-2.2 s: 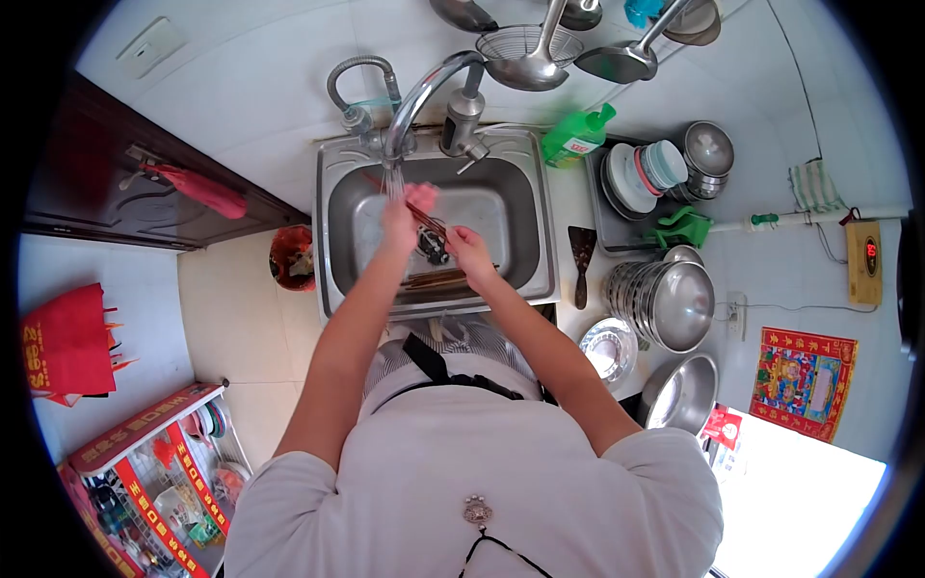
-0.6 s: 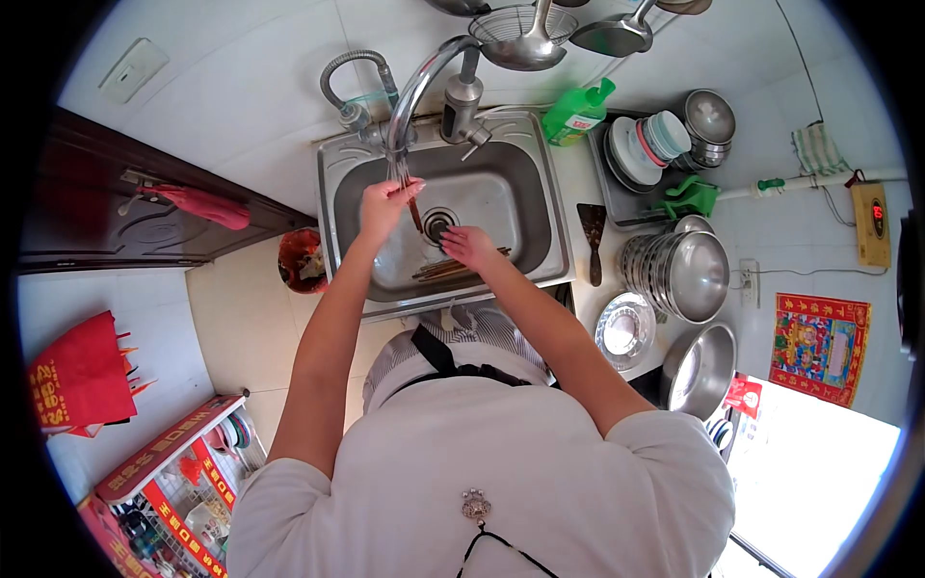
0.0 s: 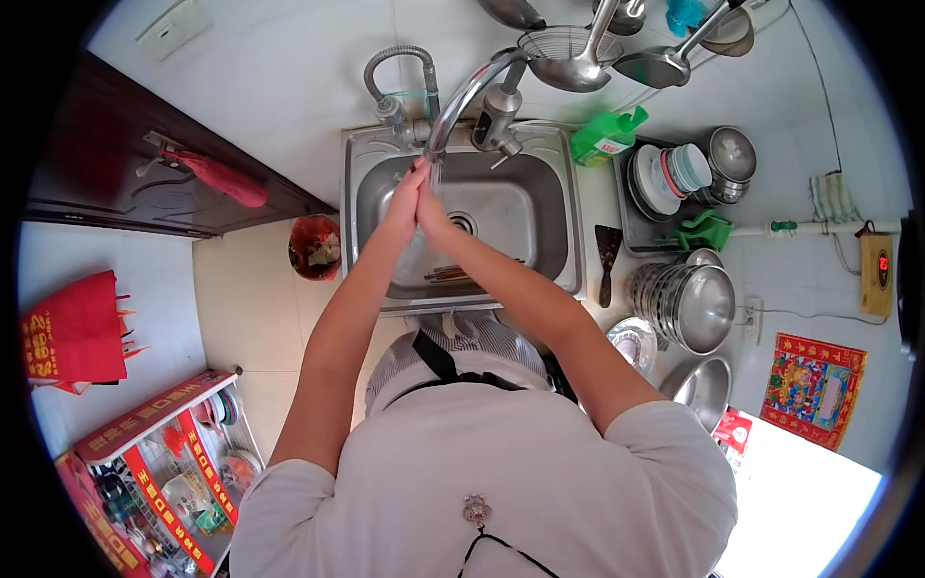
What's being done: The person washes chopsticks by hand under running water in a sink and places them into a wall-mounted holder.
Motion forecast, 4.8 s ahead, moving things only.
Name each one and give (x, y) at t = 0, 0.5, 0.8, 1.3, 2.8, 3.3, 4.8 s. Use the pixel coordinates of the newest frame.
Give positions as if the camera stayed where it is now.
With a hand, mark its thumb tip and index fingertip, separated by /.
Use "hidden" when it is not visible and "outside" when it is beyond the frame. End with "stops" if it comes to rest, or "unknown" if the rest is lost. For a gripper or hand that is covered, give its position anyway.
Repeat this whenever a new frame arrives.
bunch of dark brown chopsticks: (427, 195) (417, 184) (403, 187) (437, 211) (682, 72) hidden hidden
left hand: (425, 167)/(426, 160) (394, 161)/(409, 153) (400, 174)/(407, 165) (438, 200)/(436, 197) (650, 54)/(638, 45) unknown
right hand: (422, 172)/(409, 169) (445, 187)/(451, 183) (440, 193)/(437, 208) (428, 200)/(436, 188) (750, 30)/(732, 36) unknown

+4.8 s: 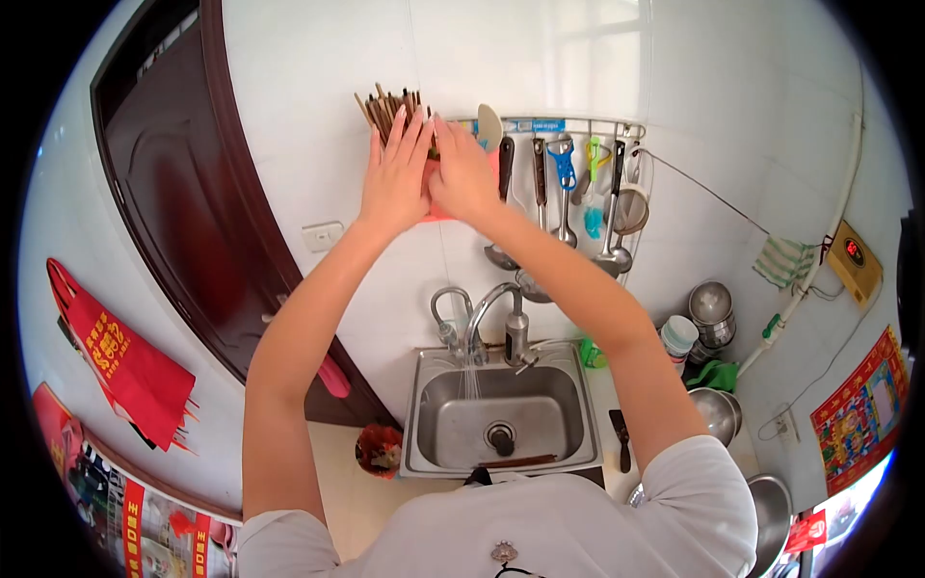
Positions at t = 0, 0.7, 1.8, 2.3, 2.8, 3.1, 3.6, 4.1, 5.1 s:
bunch of brown wooden chopsticks: hidden hidden (495, 466) (491, 425) (477, 403) (472, 393) (466, 385) stops
left hand: (419, 174)/(430, 122) (454, 403)/(449, 378) (480, 465)/(480, 463) (472, 417)/(474, 413) (468, 381)/(470, 378) (473, 381)/(475, 377) (463, 382)/(463, 377) stops
right hand: (439, 165)/(442, 123) (507, 397)/(511, 381) (512, 466)/(512, 463) (492, 429)/(492, 430) (475, 406)/(471, 406) (478, 389)/(477, 384) (474, 371)/(473, 367) stops

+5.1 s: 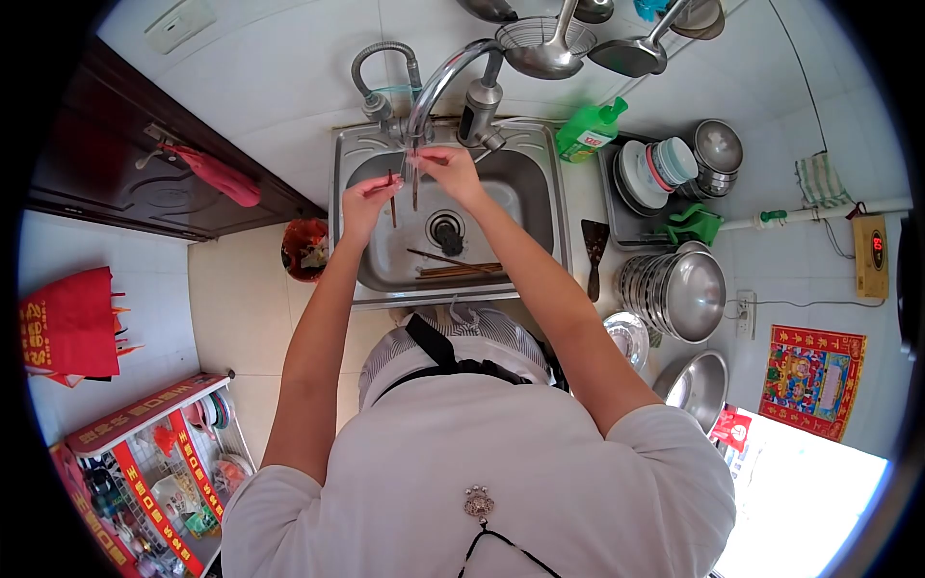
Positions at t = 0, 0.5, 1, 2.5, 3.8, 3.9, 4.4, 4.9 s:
bunch of brown wooden chopsticks: (405, 189) (406, 191) (428, 193) (432, 198) hidden hidden (417, 192) (386, 182)
left hand: (395, 187)/(395, 178) (397, 191)/(398, 183) (421, 172)/(419, 165) (414, 174)/(415, 164) (404, 151)/(413, 147) (410, 158)/(423, 156) (382, 153)/(398, 150) (404, 167)/(408, 167)
right hand: (416, 162)/(413, 155) (417, 163)/(413, 156) (446, 181)/(445, 176) (420, 158)/(415, 156) (403, 177)/(407, 157) (415, 174)/(419, 162) (460, 197)/(457, 198) (436, 183)/(426, 192)

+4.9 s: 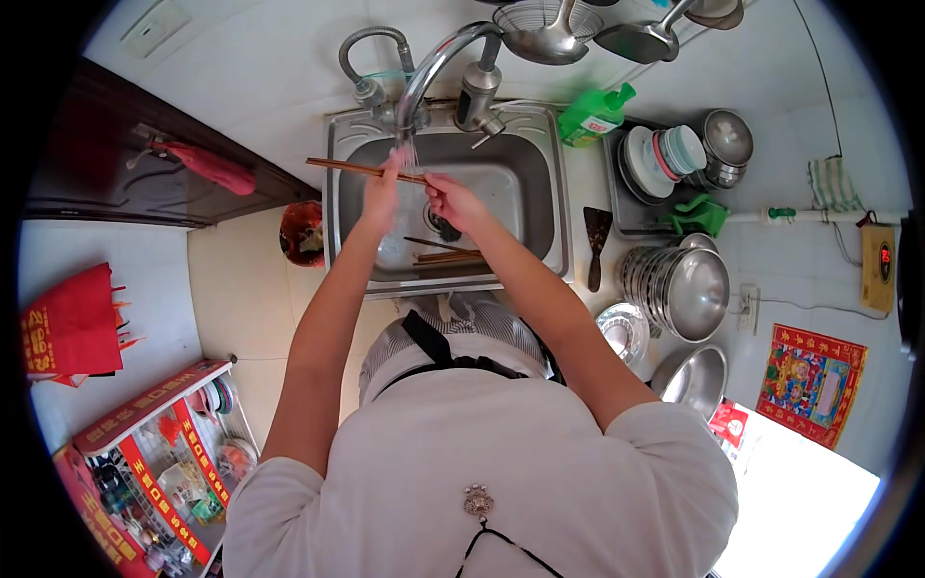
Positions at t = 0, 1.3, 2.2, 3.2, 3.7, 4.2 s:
bunch of brown wooden chopsticks: (379, 172) (364, 142) (367, 120) (434, 189) (449, 192) (449, 197)
left hand: (396, 157)/(401, 156) (367, 148)/(370, 151) (385, 138)/(391, 129) (390, 153)/(402, 156) (392, 152)/(402, 154) (425, 151)/(435, 153)
right hand: (430, 172)/(421, 181) (404, 156)/(404, 159) (408, 158)/(406, 179) (460, 212)/(464, 233) (485, 220)/(488, 243) (462, 207)/(463, 229)

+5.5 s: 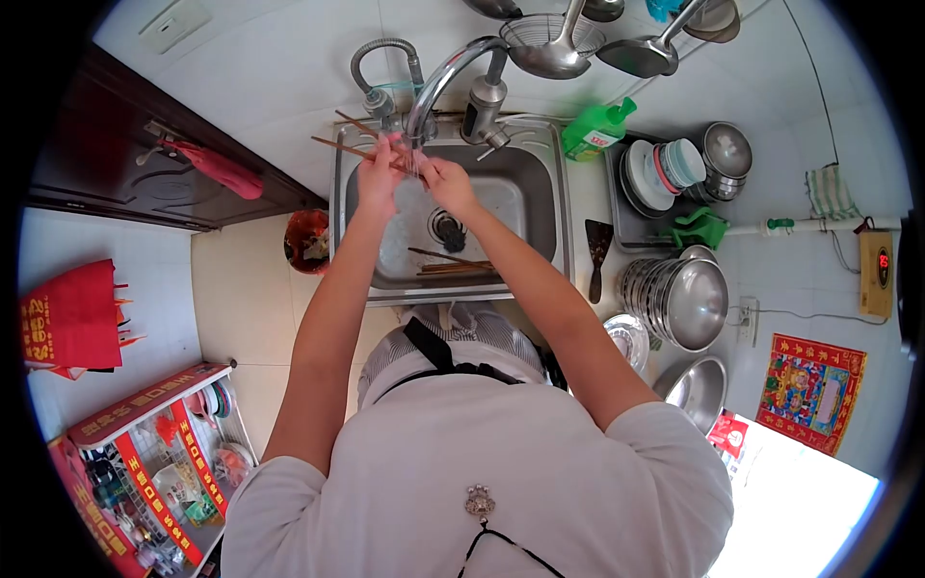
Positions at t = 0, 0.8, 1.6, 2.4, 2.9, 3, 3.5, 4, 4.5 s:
bunch of brown wooden chopsticks: (376, 149) (413, 195) (409, 215) (406, 205) (409, 199) (408, 203) (412, 188) stops
left hand: (383, 138)/(398, 137) (423, 176)/(433, 173) (424, 199)/(428, 210) (419, 179)/(423, 192) (418, 200)/(420, 194) (417, 197)/(420, 190) (418, 186)/(419, 183) (419, 188)/(410, 187) (425, 188)/(425, 182)
right hand: (420, 163)/(421, 178) (424, 157)/(418, 150) (406, 156)/(408, 180) (412, 156)/(403, 159) (410, 173)/(411, 174) (409, 167)/(403, 169) (411, 167)/(404, 164) (417, 170)/(415, 164) (416, 166)/(412, 161)

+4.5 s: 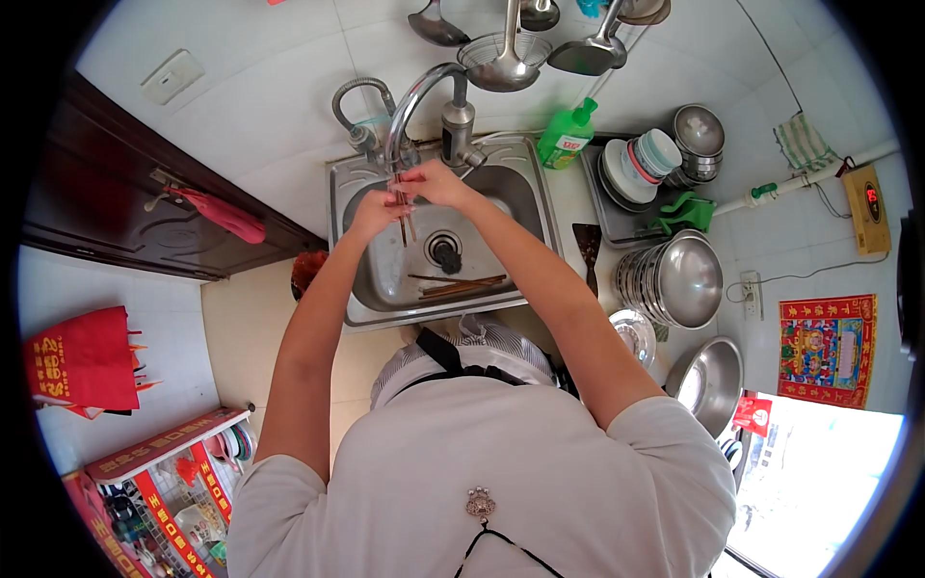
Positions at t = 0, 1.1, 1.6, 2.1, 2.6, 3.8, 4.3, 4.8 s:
bunch of brown wooden chopsticks: (403, 210) (502, 180) outside hidden hidden hidden hidden hidden
bunch of mixed dark and light chopsticks: hidden hidden hidden hidden hidden (446, 279) (441, 282) (422, 247)
left hand: (411, 209)/(412, 204) (500, 191)/(502, 174) outside unknown
right hand: (400, 189)/(396, 186) (510, 148)/(514, 148) unknown

